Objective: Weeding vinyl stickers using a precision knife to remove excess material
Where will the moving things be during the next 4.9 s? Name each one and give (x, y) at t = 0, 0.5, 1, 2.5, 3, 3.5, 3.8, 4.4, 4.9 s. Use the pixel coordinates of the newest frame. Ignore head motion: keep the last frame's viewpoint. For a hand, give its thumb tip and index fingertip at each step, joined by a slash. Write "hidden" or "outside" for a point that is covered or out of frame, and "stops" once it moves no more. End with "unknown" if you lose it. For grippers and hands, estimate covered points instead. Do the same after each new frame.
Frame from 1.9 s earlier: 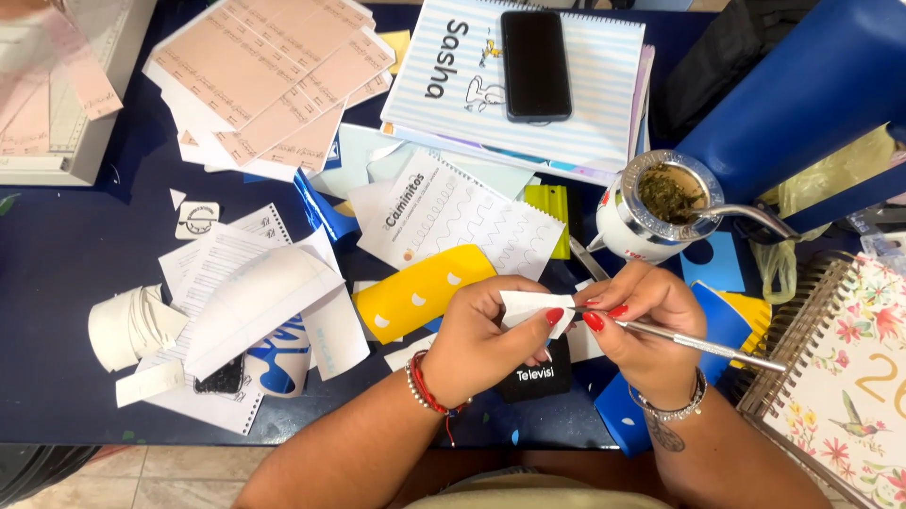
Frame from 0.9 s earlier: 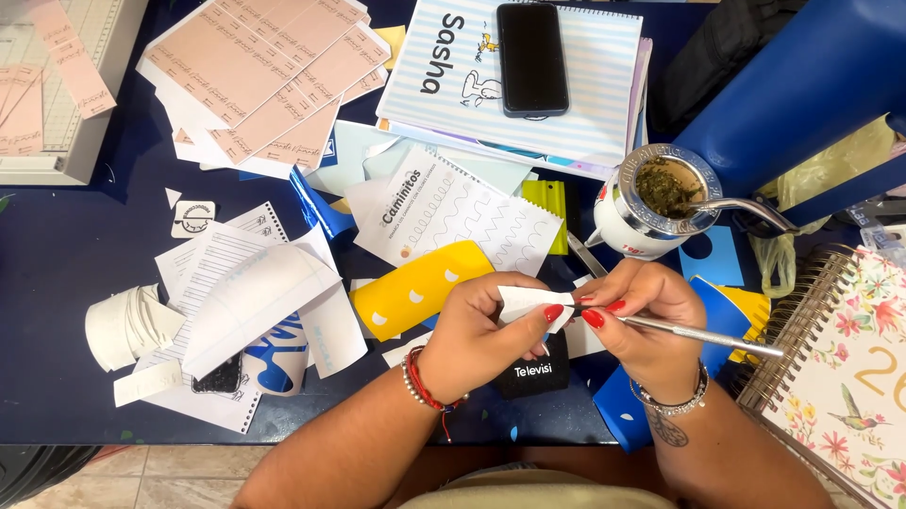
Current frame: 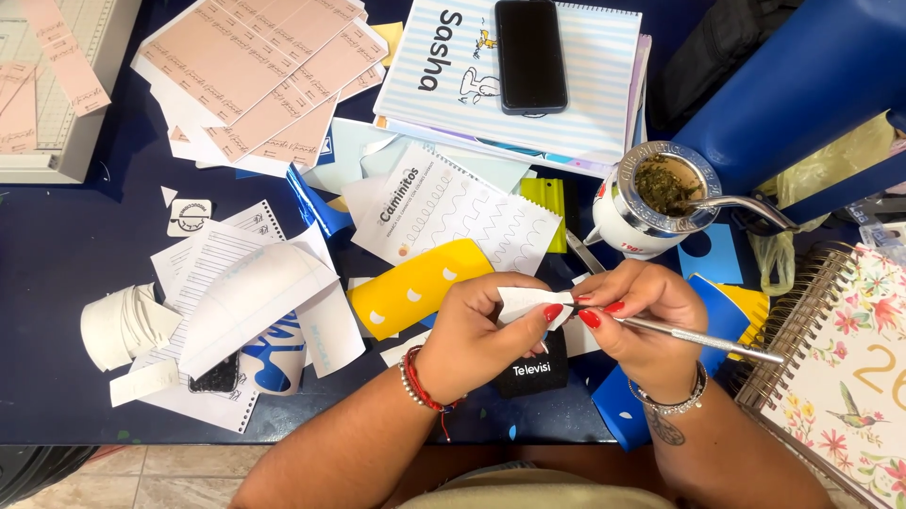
silver precision knife: (681, 332) (680, 329) (676, 319) (672, 321) (663, 314) (663, 307) (662, 307) (678, 299) (701, 299)
small white vinyl sheet: (532, 304) (531, 304) (531, 294) (529, 289) (529, 282) (527, 277) (522, 273) hidden hidden
left hand: (549, 317)/(556, 304) (552, 313)/(554, 303) (553, 303)/(548, 295) (551, 301)/(546, 289) (552, 293)/(546, 289) (549, 291)/(544, 287) (544, 287)/(534, 274) (518, 337)/(503, 313) (561, 373)/(537, 341)
right hand: (585, 313)/(618, 322) (590, 311)/(623, 318) (584, 303)/(615, 310) (579, 302)/(611, 310) (579, 301)/(607, 304) (589, 295)/(615, 297) (587, 293)/(613, 295) (610, 272)/(640, 279) (638, 269)/(661, 273)

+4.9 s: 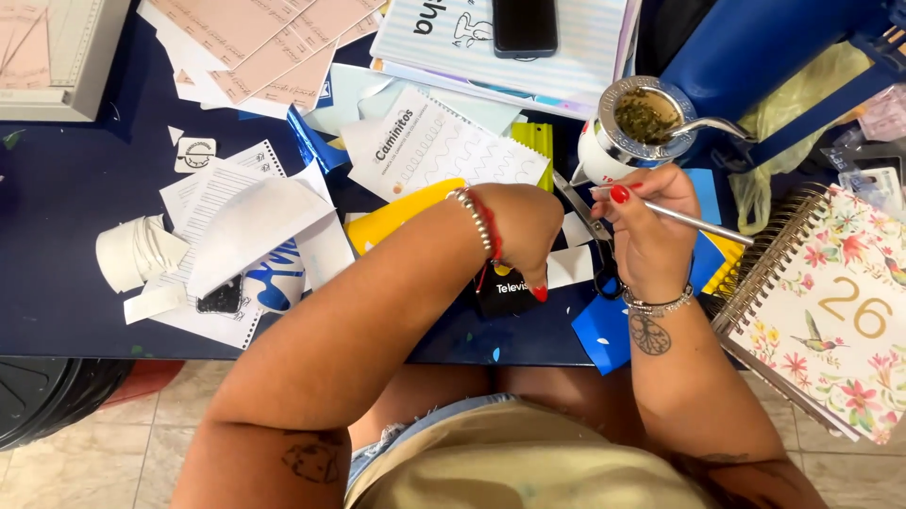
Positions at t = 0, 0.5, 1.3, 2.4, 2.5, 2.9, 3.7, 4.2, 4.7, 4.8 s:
silver precision knife: (672, 215) (675, 214) (678, 215) (611, 259) (611, 261) (612, 263) (617, 254) (617, 261) stops
black foam microphone cover with logo: (508, 287) (506, 287) (509, 278) (510, 259) stops
left hand: (543, 291)/(522, 264) (540, 285)/(514, 262) (545, 265)/(532, 246) (518, 315)/(527, 304) (517, 315)/(527, 304) (515, 314)/(532, 298) (517, 312)/(528, 302) (517, 312)/(532, 302) stops
right hand: (616, 188)/(638, 194) (615, 187)/(640, 193) (619, 188)/(642, 194) (552, 275)/(570, 269) (550, 276)/(569, 270) (547, 277)/(567, 273) (557, 269)/(574, 259) (555, 277)/(577, 273) stops

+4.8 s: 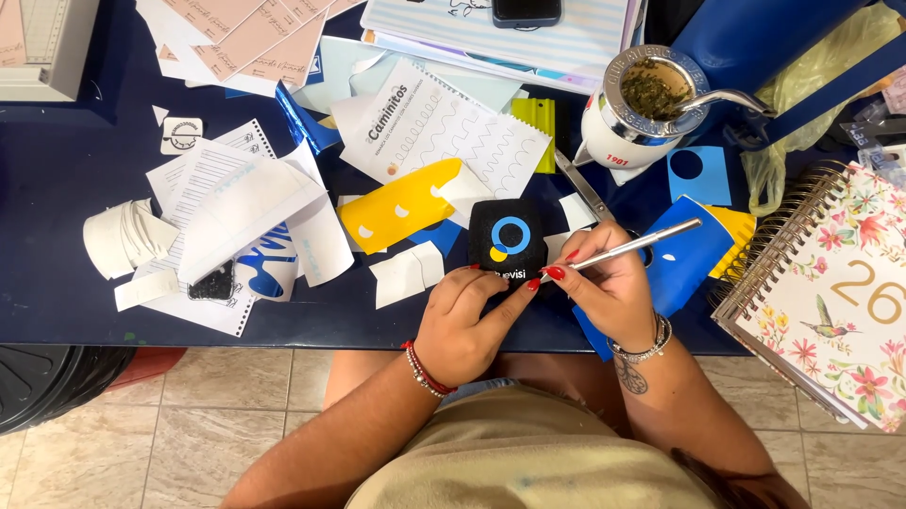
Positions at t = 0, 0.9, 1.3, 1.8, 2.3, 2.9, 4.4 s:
silver precision knife: (623, 249) (622, 239) (626, 238) (625, 240) (626, 240) (619, 246) (640, 349)
left hand: (514, 298)/(533, 285) (519, 307)/(512, 284) (511, 294)/(494, 272) (517, 297)/(498, 273) (519, 302)/(499, 279) (534, 307)/(506, 281) (522, 337)/(532, 331)
right hand: (553, 264)/(576, 262) (567, 255)/(586, 251) (573, 253)/(592, 248) (572, 256)/(591, 251) (572, 256)/(592, 250) (562, 260)/(581, 255) (577, 350)/(605, 338)

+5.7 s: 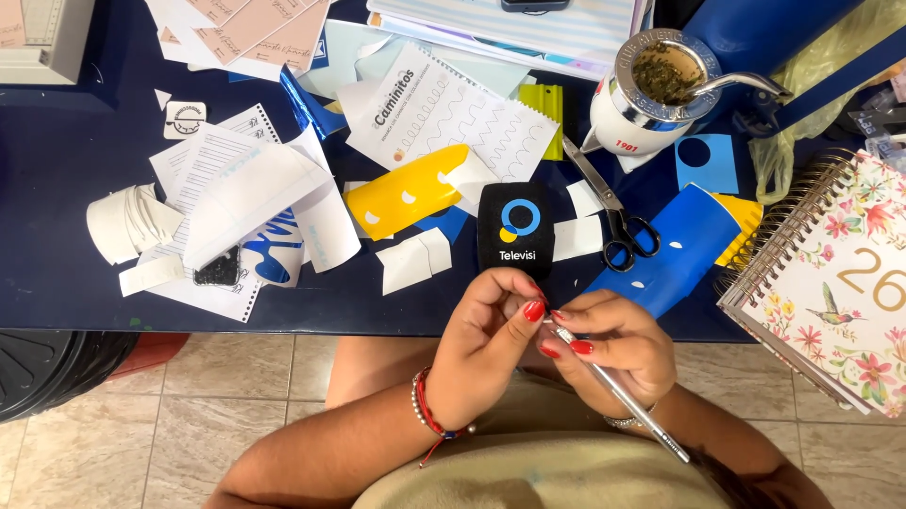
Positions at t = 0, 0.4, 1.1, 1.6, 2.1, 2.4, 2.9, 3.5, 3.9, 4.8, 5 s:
silver precision knife: (617, 389) (649, 308) (604, 195) (598, 192) (599, 192) (599, 191) (602, 192) (602, 192) (605, 193) (638, 187) (638, 187)
tiny white vinyl letter o: (546, 320) (554, 283) (539, 259) stops
left hand: (535, 309)/(535, 297) (505, 294)/(503, 281) (516, 280)/(532, 274) (513, 279)/(533, 275) (517, 277)/(536, 272) (515, 276)/(534, 273) (519, 278)/(534, 272) (531, 285)/(534, 268) (532, 286)/(536, 264) (536, 290)/(527, 252) (536, 290)/(526, 250)
right hand: (543, 347)/(572, 348) (596, 300)/(609, 289) (557, 230)/(571, 189) (551, 233)/(564, 196) (550, 234)/(564, 199) (551, 232)/(565, 200) (551, 232)/(566, 201) (551, 232)/(566, 202) (551, 233)/(569, 205) (589, 203)/(610, 194) (587, 202)/(610, 192)

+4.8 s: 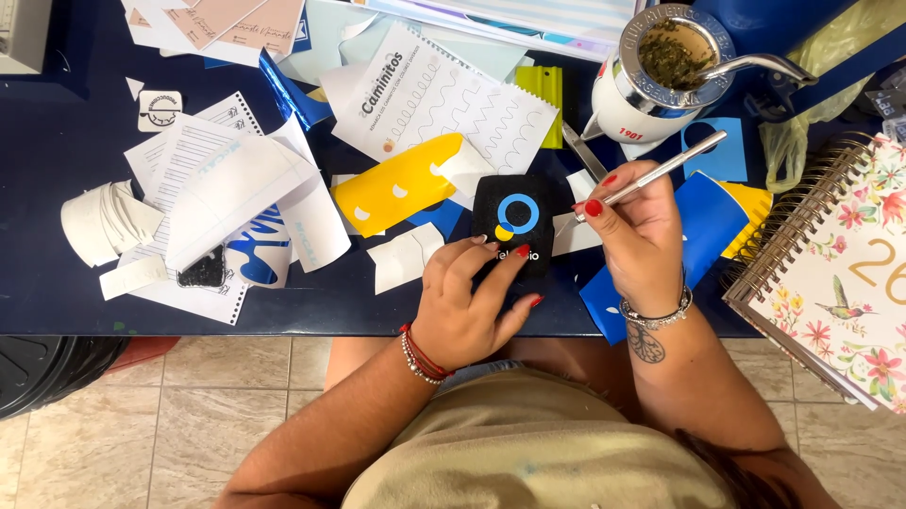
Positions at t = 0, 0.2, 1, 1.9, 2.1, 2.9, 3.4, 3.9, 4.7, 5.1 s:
silver precision knife: (641, 181) (641, 180) (639, 189) (678, 201) (680, 200) (736, 94) (687, 128) (681, 149) stops
small white vinyl sheet: (466, 165) (466, 165) (466, 165) hidden hidden (520, 160) (514, 178) (512, 176) (511, 181) (512, 183)
black foam microphone cover with logo: (514, 223) (515, 223) (527, 232) (535, 235) stops
tiny white vinyl letter o: (535, 256) (535, 256) (550, 258) (561, 270) stops
left hand: (532, 292)/(523, 252) (533, 292)/(521, 250) (509, 281)/(473, 222) (472, 180)/(435, 149) (473, 179)/(442, 153) (528, 169)/(514, 158) stops
right hand: (589, 198)/(611, 187) (587, 197)/(611, 186) (589, 211)/(610, 195) (630, 210)/(653, 204) (631, 209)/(655, 202) (639, 125)/(664, 100) (590, 162)/(639, 131) (582, 173)/(633, 151) (579, 177)/(633, 154) (574, 180)/(627, 156)

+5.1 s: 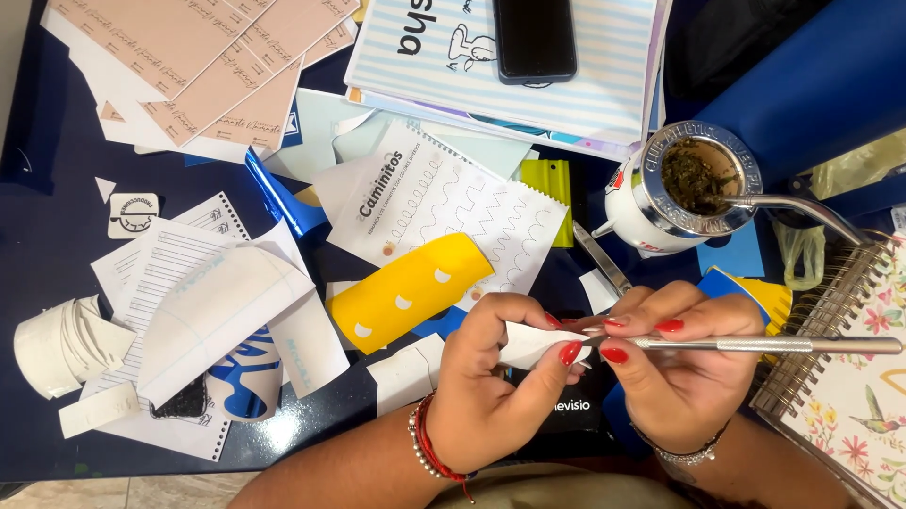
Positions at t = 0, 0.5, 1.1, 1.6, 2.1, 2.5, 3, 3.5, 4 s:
silver precision knife: (743, 344) (745, 338) (772, 336) (813, 349) (855, 340) (847, 341) (844, 339) (853, 342) (884, 363)
small white vinyl sheet: (539, 345) (539, 341) (534, 318) (508, 303) (462, 278) stops
black foam microphone cover with logo: (571, 411) (571, 411) (571, 411) (571, 411) (571, 411) (565, 403) (563, 405) (563, 402) (594, 423)
tiny white vinyl letter o: (586, 406) (586, 406) (586, 406) (586, 406) (586, 406) (584, 400) (582, 400) (586, 404) (612, 454)
left hand: (567, 351)/(548, 332) (564, 349)/(546, 325) (547, 352)/(551, 288) (523, 286)/(518, 259) (580, 412)/(562, 380) (599, 405)/(581, 342) (588, 400)/(590, 337) (585, 391)/(570, 334) (660, 491)/(619, 388)
right hand: (611, 346)/(676, 334) (616, 341)/(683, 324) (660, 335)/(721, 324) (696, 343)/(766, 331) (736, 300)/(813, 312) (734, 308)/(810, 312) (733, 304)/(808, 314) (739, 303)/(818, 317) (760, 318)/(842, 332)

